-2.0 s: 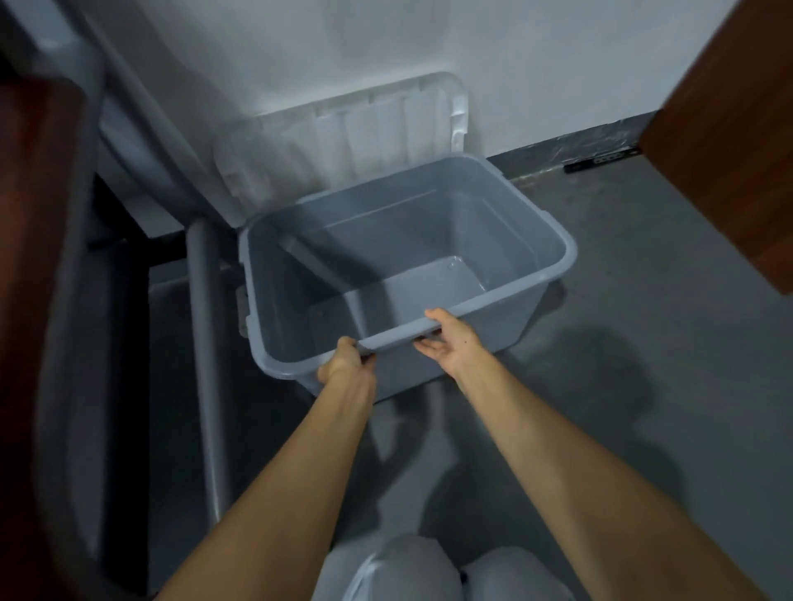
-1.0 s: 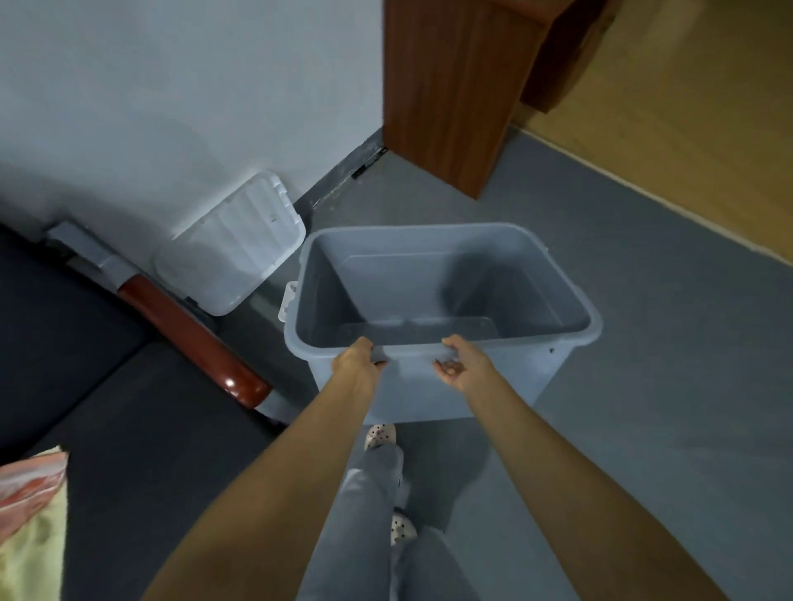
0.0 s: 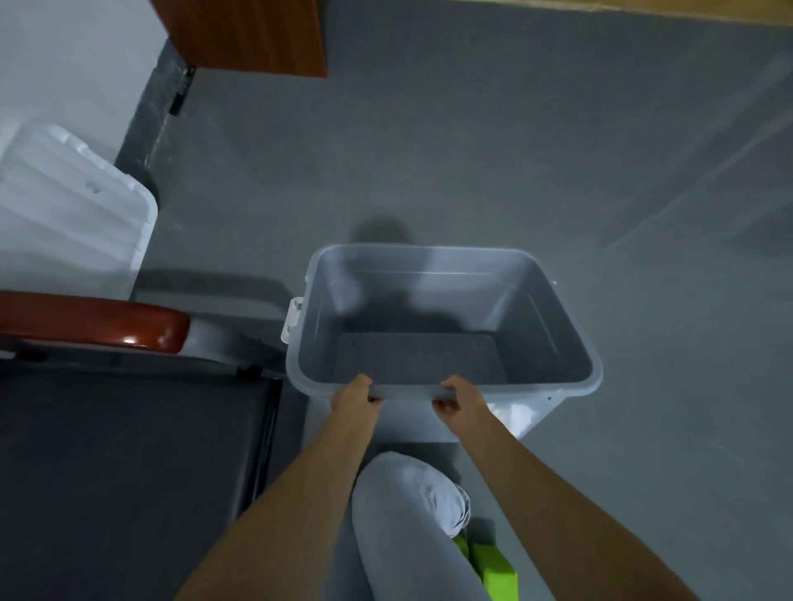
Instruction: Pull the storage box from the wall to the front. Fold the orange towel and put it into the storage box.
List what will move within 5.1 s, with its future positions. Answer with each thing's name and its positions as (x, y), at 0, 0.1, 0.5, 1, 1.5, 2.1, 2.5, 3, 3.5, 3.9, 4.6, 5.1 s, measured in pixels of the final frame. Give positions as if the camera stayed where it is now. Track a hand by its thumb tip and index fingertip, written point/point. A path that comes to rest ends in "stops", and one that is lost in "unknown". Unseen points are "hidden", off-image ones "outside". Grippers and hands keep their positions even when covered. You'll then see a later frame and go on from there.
gray plastic storage box: (440, 332) (444, 349) (439, 366) (434, 386) (437, 388) (450, 399) (449, 404) (458, 438) (467, 475) (433, 461) hidden hidden

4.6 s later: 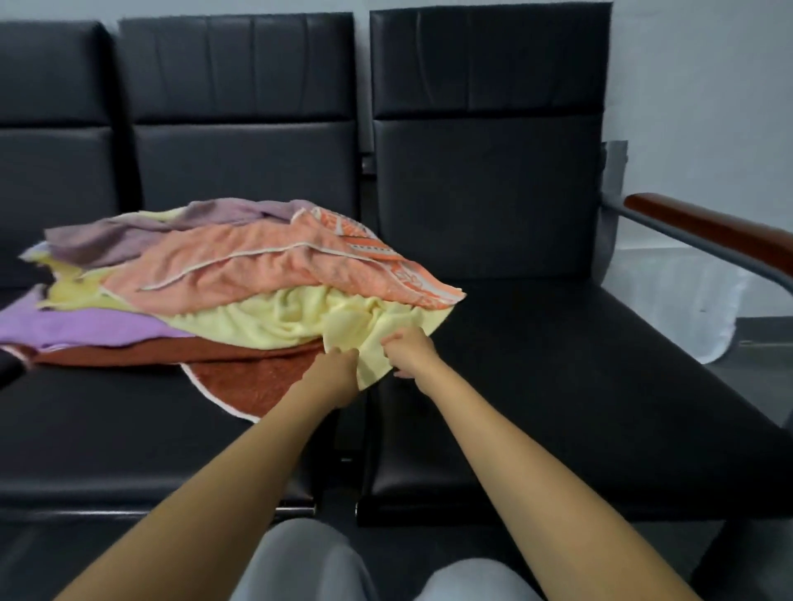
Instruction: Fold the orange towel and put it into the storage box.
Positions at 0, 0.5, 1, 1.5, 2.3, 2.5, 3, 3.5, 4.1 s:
orange patterned towel: (283, 263) (283, 263) (283, 263) (294, 325) (352, 368) (370, 368) (383, 365) (402, 360) (441, 268)
pale yellow towel: (310, 322) (309, 320) (295, 310) (437, 364) (442, 353) stops
left hand: (347, 387)/(350, 359) (352, 361)/(346, 334) (378, 318)/(393, 292) (386, 334)/(379, 337) (409, 331)/(395, 326) (429, 323)/(423, 314) (383, 302)/(376, 300) (413, 212)/(397, 241) (382, 120)/(385, 151)
right hand: (391, 342)/(381, 345) (393, 362)/(369, 341) (411, 312)/(405, 306) (550, 334)/(546, 338) (448, 360)/(457, 366) (463, 317)/(454, 307) (479, 299)/(475, 300) (438, 312)/(434, 308) (565, 175)/(546, 180)

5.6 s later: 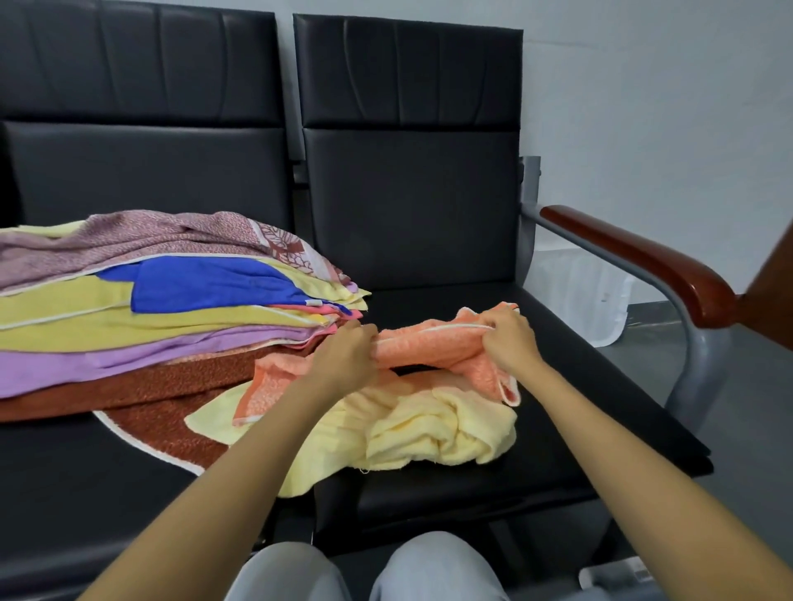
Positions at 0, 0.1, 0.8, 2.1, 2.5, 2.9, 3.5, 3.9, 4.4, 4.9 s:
orange patterned towel: (409, 349) (410, 350) (420, 360) (412, 359) (396, 319) (366, 294) (434, 265) (472, 267) (451, 310) (449, 332)
left hand: (370, 355)/(372, 343) (345, 344)/(351, 334) (358, 345)/(362, 353) (389, 313)/(384, 315) (332, 231)/(336, 231) (245, 168)/(261, 173) (190, 19)/(220, 30) (260, 51)/(271, 42) (356, 186)/(352, 187) (401, 294)/(401, 280)
right hand: (496, 334)/(477, 344) (497, 341)/(494, 353) (492, 339)/(493, 353) (419, 303)/(410, 300) (491, 287)/(482, 284) (550, 276)/(537, 288) (679, 50)/(650, 87) (744, 51)/(717, 68) (585, 206)/(574, 202) (520, 318)/(515, 296)

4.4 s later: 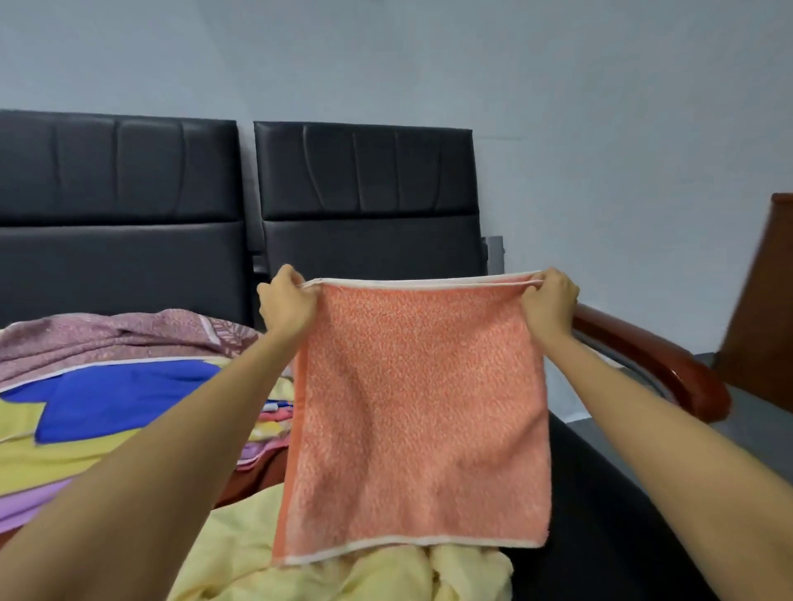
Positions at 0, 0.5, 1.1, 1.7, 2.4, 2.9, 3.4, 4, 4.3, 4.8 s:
orange patterned towel: (419, 415) (420, 430) (413, 428) (445, 484) (438, 453) (437, 449) (450, 460) (489, 461) (503, 462) (514, 473)
left hand: (308, 285)/(304, 286) (365, 393)/(366, 376) (350, 477)/(359, 449) (323, 427)/(325, 444) (345, 404)/(337, 404) unknown
right hand: (548, 294)/(537, 289) (499, 410)/(491, 383) (524, 473)/(503, 457) (572, 427)/(578, 447) (520, 410)/(513, 404) (416, 427)/(414, 400) (407, 417)/(405, 413) (515, 424)/(511, 429) (529, 434)/(541, 430) (532, 460)/(550, 439)

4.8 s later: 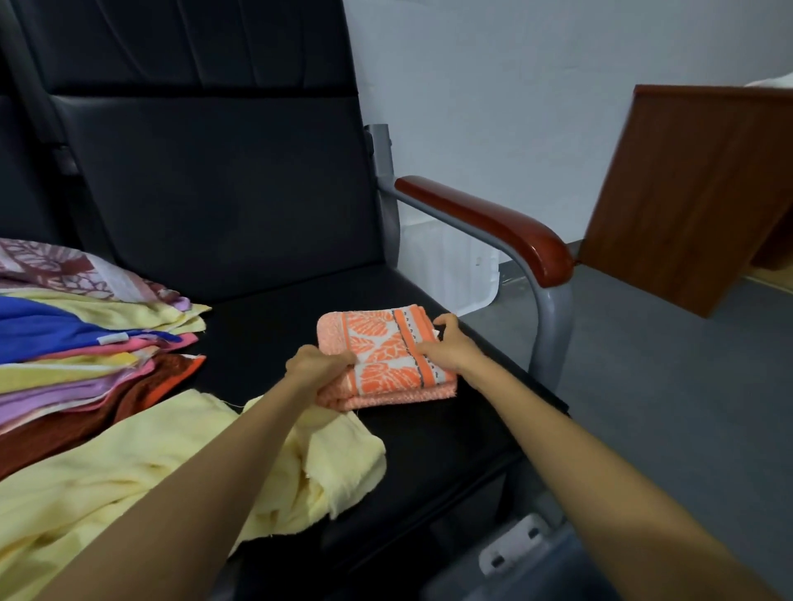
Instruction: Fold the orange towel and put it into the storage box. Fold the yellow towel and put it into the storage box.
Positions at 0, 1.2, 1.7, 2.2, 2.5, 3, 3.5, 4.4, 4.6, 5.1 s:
orange patterned towel: (387, 357) outside outside outside outside outside hidden hidden hidden hidden
pale yellow towel: (198, 477) (198, 477) (198, 477) (198, 477) (198, 477) (198, 477) (216, 460) (286, 395) (287, 415) (294, 394)
left hand: (359, 356)/(334, 365) outside unknown
right hand: (413, 345)/(431, 324) outside unknown

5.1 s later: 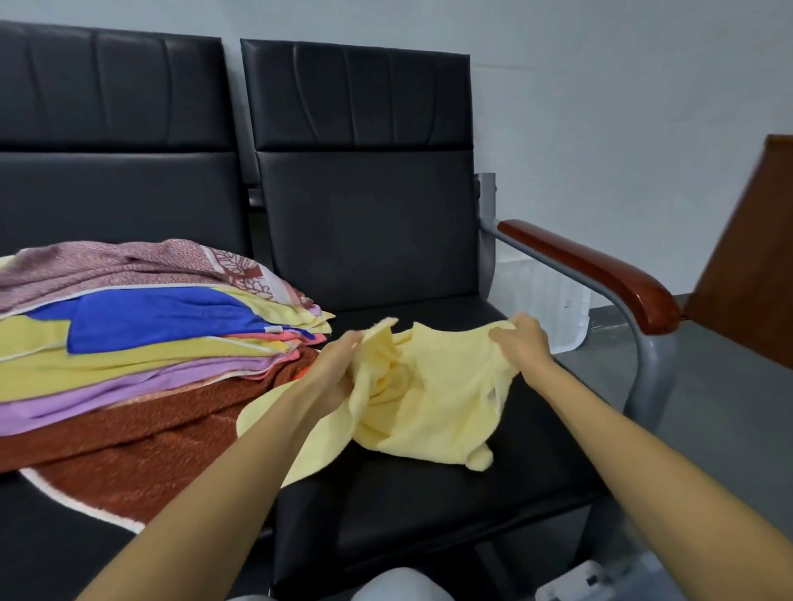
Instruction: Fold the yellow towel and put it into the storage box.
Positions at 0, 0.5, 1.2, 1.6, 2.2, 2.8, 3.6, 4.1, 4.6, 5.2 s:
pale yellow towel: (403, 394) (371, 408) (381, 418) (377, 419) (342, 366) (367, 293) (403, 340) (420, 286) (429, 427) (436, 413)
left hand: (371, 340)/(381, 344) (338, 350)/(335, 374) (362, 356)/(383, 368) (369, 368)/(381, 372) (271, 252)/(292, 241) (186, 144)/(207, 138) (252, 166)/(275, 154) (271, 245)/(284, 231) (292, 382)/(300, 392) (333, 345)/(329, 344)
right hand: (499, 331)/(503, 333) (422, 376)/(414, 371) (373, 355)/(385, 346) (368, 343)/(379, 342) (421, 413)/(410, 395) (574, 166)/(551, 175) (594, 175)/(573, 180) (615, 228)/(607, 242) (556, 399)/(577, 409) (537, 368)/(517, 354)

